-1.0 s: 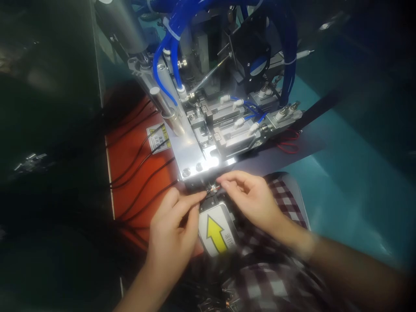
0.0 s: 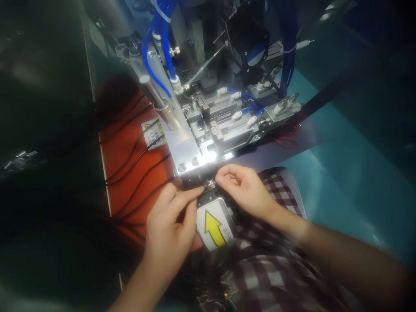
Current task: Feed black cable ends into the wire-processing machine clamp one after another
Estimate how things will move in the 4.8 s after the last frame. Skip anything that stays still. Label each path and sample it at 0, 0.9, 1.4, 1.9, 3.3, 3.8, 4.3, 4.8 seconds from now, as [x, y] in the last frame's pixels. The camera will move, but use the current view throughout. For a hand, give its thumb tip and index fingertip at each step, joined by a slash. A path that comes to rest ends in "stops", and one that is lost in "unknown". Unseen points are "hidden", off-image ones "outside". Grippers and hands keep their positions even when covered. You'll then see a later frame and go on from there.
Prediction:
left hand: [192, 202]/[203, 190] [193, 201]/[203, 190] [192, 201]/[203, 190] [192, 200]/[203, 190] [191, 201]/[202, 191] [188, 196]/[196, 194] [187, 198]/[196, 195] [184, 203]/[200, 190]
right hand: [216, 179]/[217, 183] [217, 180]/[216, 184] [217, 180]/[217, 185] [217, 178]/[215, 181] [213, 181]/[208, 179] [218, 179]/[216, 184] [221, 180]/[219, 186] [220, 178]/[217, 182]

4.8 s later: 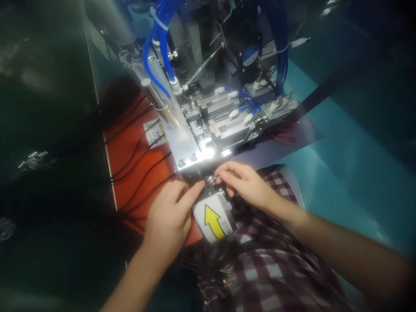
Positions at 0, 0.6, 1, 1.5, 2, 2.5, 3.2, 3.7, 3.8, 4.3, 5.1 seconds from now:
black cable with stripped end: [206, 183] [207, 182] [208, 182] [208, 182] [208, 181] [208, 182] [208, 183] [203, 183] [200, 186] [184, 196] [183, 195]
left hand: [185, 197]/[200, 186] [187, 195]/[205, 184] [188, 194]/[204, 184] [188, 195]/[204, 184] [188, 195]/[205, 184] [188, 195]/[204, 183] [187, 195]/[203, 184] [187, 196]/[201, 186] [186, 197]/[198, 189] [171, 206]/[178, 199] [155, 211]/[173, 201]
right hand: [218, 174]/[216, 178] [213, 177]/[218, 184] [217, 175]/[219, 182] [219, 172]/[217, 181] [216, 174]/[220, 186] [212, 174]/[217, 181] [216, 171]/[218, 183] [214, 173]/[218, 183] [214, 173]/[219, 185] [212, 176]/[218, 183] [219, 168]/[220, 181]

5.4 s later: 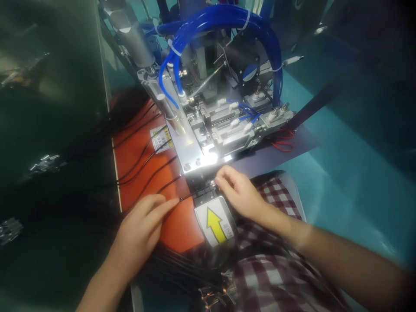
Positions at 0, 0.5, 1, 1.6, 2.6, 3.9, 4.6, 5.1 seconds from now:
black cable with stripped end: [187, 198] [187, 198] [187, 197] [186, 198] [181, 200] [172, 186] [172, 181] [164, 190]
left hand: [159, 213]/[175, 203] [159, 214]/[175, 203] [159, 215]/[174, 204] [158, 214]/[175, 203] [158, 211]/[174, 205] [157, 195]/[171, 194] [161, 188]/[171, 185] [183, 270]/[188, 270]
right hand: [217, 179]/[220, 187] [218, 184]/[220, 188] [216, 183]/[220, 188] [215, 179]/[219, 185] [212, 186]/[217, 187] [248, 243]/[255, 242] [239, 261]/[246, 265] [238, 304]/[224, 300]

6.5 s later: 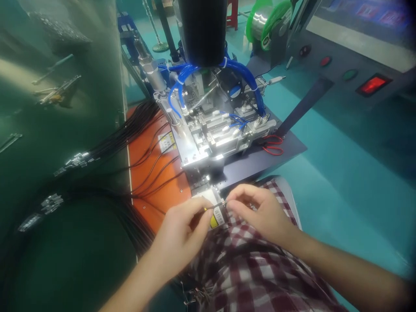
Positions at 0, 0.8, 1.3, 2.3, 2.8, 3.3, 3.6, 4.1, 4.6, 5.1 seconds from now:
black cable with stripped end: [216, 205] [208, 195] [204, 195] [205, 194] [204, 196] [202, 199] [204, 191] [205, 196] [206, 193] [205, 191]
left hand: [212, 216]/[215, 217] [208, 195]/[204, 200] [202, 195]/[203, 194] [203, 194]/[205, 197] [202, 192]/[202, 200] [198, 192]/[199, 201] [205, 196]/[205, 192] [204, 192]/[204, 201] [208, 197]/[205, 201] [205, 191]/[201, 201]
right hand: [227, 204]/[228, 208] [211, 198]/[213, 199] [209, 203]/[211, 210] [209, 200]/[212, 206] [209, 200]/[213, 208] [206, 201]/[213, 211] [207, 197]/[214, 205] [210, 199]/[213, 207] [212, 193]/[212, 200] [208, 189]/[209, 193]

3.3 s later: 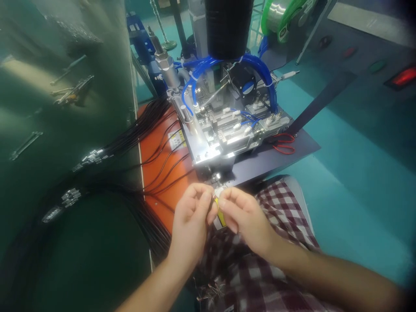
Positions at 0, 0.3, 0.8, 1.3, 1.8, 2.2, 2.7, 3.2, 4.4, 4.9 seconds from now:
left hand: [211, 189]/[213, 198] [220, 193]/[218, 189] [218, 190]/[217, 199] [221, 194]/[218, 198] [218, 189]/[214, 198] [214, 188]/[211, 198] [214, 189]/[212, 198] [212, 190]/[212, 197] [213, 191]/[212, 198] [214, 192]/[214, 201]
right hand: [219, 198]/[226, 209] [221, 194]/[228, 203] [223, 196]/[226, 204] [225, 190]/[226, 197] [221, 186]/[222, 191] [219, 188]/[221, 195] [216, 190]/[218, 196] [217, 190]/[219, 197] [215, 190]/[219, 198] [221, 192]/[223, 199]

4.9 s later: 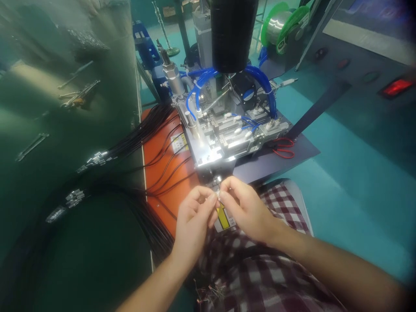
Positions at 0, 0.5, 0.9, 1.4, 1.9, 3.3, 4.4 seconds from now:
black cable with stripped end: [217, 195] [219, 190] [213, 185] stops
left hand: [216, 195]/[215, 203] [219, 194]/[217, 196] [207, 192]/[209, 191] [201, 189]/[206, 186] [199, 188]/[206, 185] stops
right hand: [222, 195]/[225, 201] [221, 188]/[223, 193] [227, 172]/[227, 178] [223, 177]/[225, 181] [223, 179]/[226, 183] [226, 179]/[228, 183] [222, 175]/[224, 179]

